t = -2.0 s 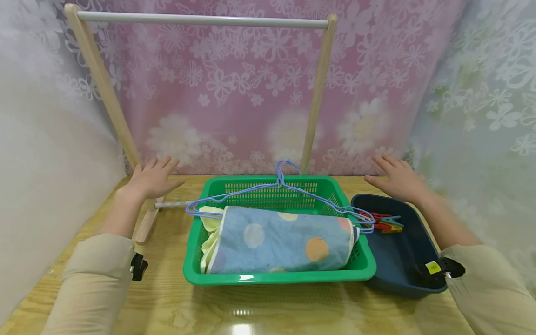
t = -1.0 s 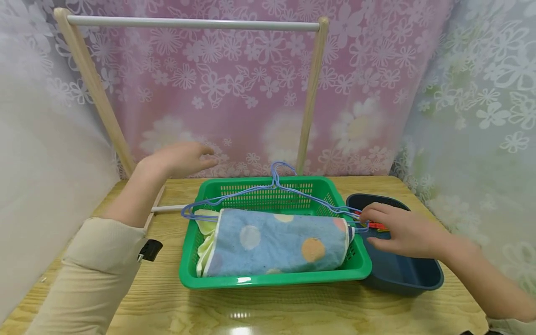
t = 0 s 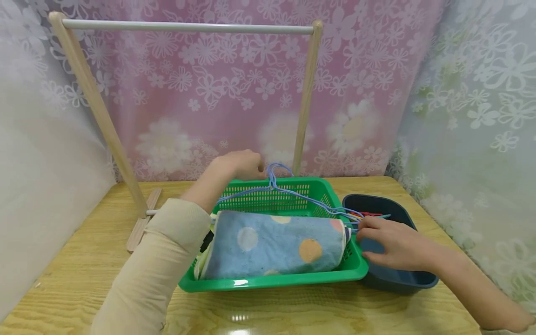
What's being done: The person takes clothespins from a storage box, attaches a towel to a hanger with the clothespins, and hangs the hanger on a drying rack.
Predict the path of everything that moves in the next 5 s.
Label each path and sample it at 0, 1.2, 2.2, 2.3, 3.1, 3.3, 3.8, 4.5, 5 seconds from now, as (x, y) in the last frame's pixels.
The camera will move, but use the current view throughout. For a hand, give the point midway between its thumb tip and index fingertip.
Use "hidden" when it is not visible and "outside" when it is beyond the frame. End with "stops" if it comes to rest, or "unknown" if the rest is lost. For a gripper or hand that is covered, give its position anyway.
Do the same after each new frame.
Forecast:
blue wire hanger: (272, 186) (273, 186) (269, 175) (269, 174) (263, 167) (258, 166) (256, 167) (260, 152) (261, 134)
blue polka-dot towel: (275, 245) (275, 245) (275, 246) (275, 245) (275, 242) (275, 242) (275, 242) (275, 240) (274, 232)
left hand: (265, 178) (269, 187) (256, 177) (255, 176) (236, 172) (233, 171) (232, 171) (220, 156) (214, 140)

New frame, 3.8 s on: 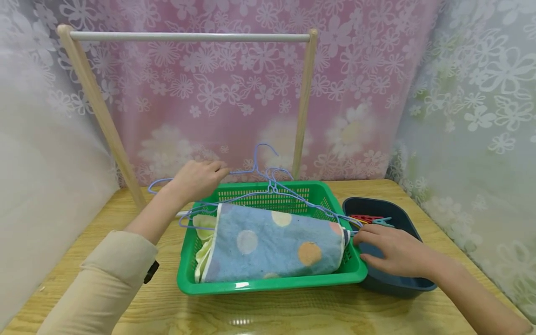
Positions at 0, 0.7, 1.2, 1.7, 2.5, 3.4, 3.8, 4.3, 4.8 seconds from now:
blue wire hanger: (255, 170) (259, 156) (259, 138) (258, 131) (245, 110) (219, 70) (233, 77) (234, 82) (233, 87)
blue polka-dot towel: (274, 244) (273, 241) (272, 233) (271, 229) (272, 222) (259, 196) (261, 198) (255, 205) (247, 212)
left hand: (232, 175) (220, 160) (214, 144) (211, 140) (193, 128) (175, 105) (184, 105) (185, 107) (182, 110)
right hand: (362, 252) (361, 251) (361, 247) (358, 247) (356, 249) (352, 246) (358, 233) (369, 205) (377, 213)

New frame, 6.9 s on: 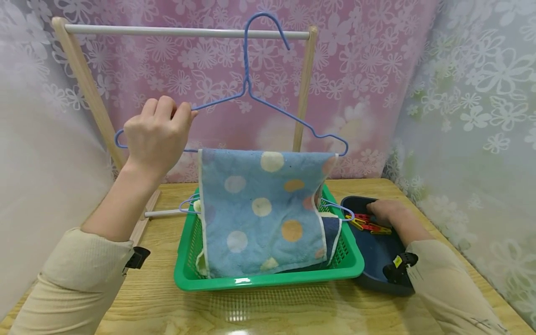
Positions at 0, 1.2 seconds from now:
right hand: (376, 218) (372, 191)

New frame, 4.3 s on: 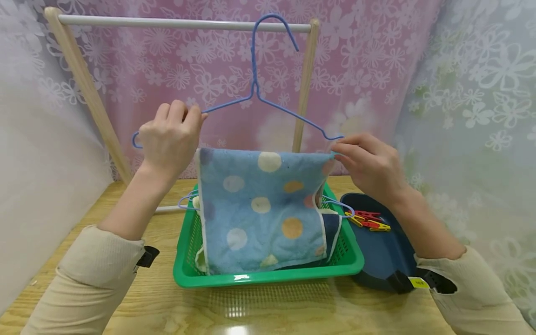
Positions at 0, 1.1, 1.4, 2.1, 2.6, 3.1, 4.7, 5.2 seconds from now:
blue wire hanger: (255, 95) (260, 100) (255, 99) (250, 98) (249, 99) (250, 101) (254, 108) (254, 107)
light blue clothespin: (334, 154) (328, 156) (327, 156) (326, 154) (323, 150) (325, 153) (323, 158) (322, 158)
left hand: (205, 115) (208, 114) (207, 116) (204, 114) (203, 119) (202, 120) (207, 126) (206, 125)
right hand: (338, 152) (332, 162) (328, 166) (340, 156) (369, 168) (368, 194) (370, 218) (371, 218)

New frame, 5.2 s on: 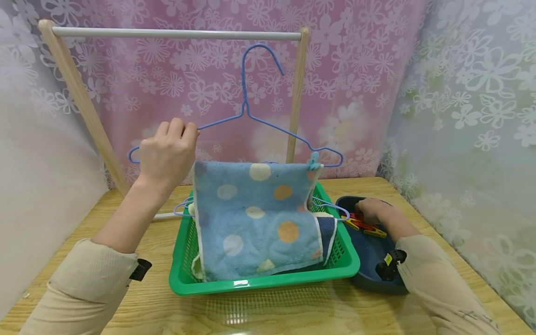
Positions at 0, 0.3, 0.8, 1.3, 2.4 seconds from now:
right hand: (366, 219) (369, 218) (367, 214) (363, 208) (361, 182)

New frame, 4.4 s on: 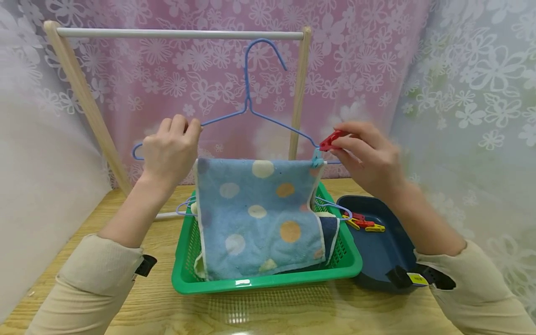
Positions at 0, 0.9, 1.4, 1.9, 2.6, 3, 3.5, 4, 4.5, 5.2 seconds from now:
blue wire hanger: (249, 110) (250, 111) (250, 111) (248, 110) (236, 99) (232, 96) (215, 86) (182, 75) (143, 68) (100, 60)
blue polka-dot towel: (259, 216) (259, 216) (259, 216) (257, 216) (258, 211) (257, 210) (253, 208) (226, 204) (197, 198) (163, 186)
light blue clothespin: (317, 158) (320, 152) (318, 159) (318, 158) (314, 139) (312, 139) (304, 131) (277, 124) (240, 116) (196, 103)
red clothespin: (331, 140) (262, 157) (226, 160) (216, 157) (204, 154) (199, 152) (186, 147) (153, 142) (117, 136) (78, 130)
left hand: (203, 128) (204, 128) (203, 129) (199, 129) (192, 123) (188, 120) (171, 115) (134, 106) (93, 99) (44, 90)
right hand: (337, 148) (263, 165) (233, 154) (213, 159) (208, 164) (230, 163) (319, 122) (328, 124) (299, 138) (298, 135)

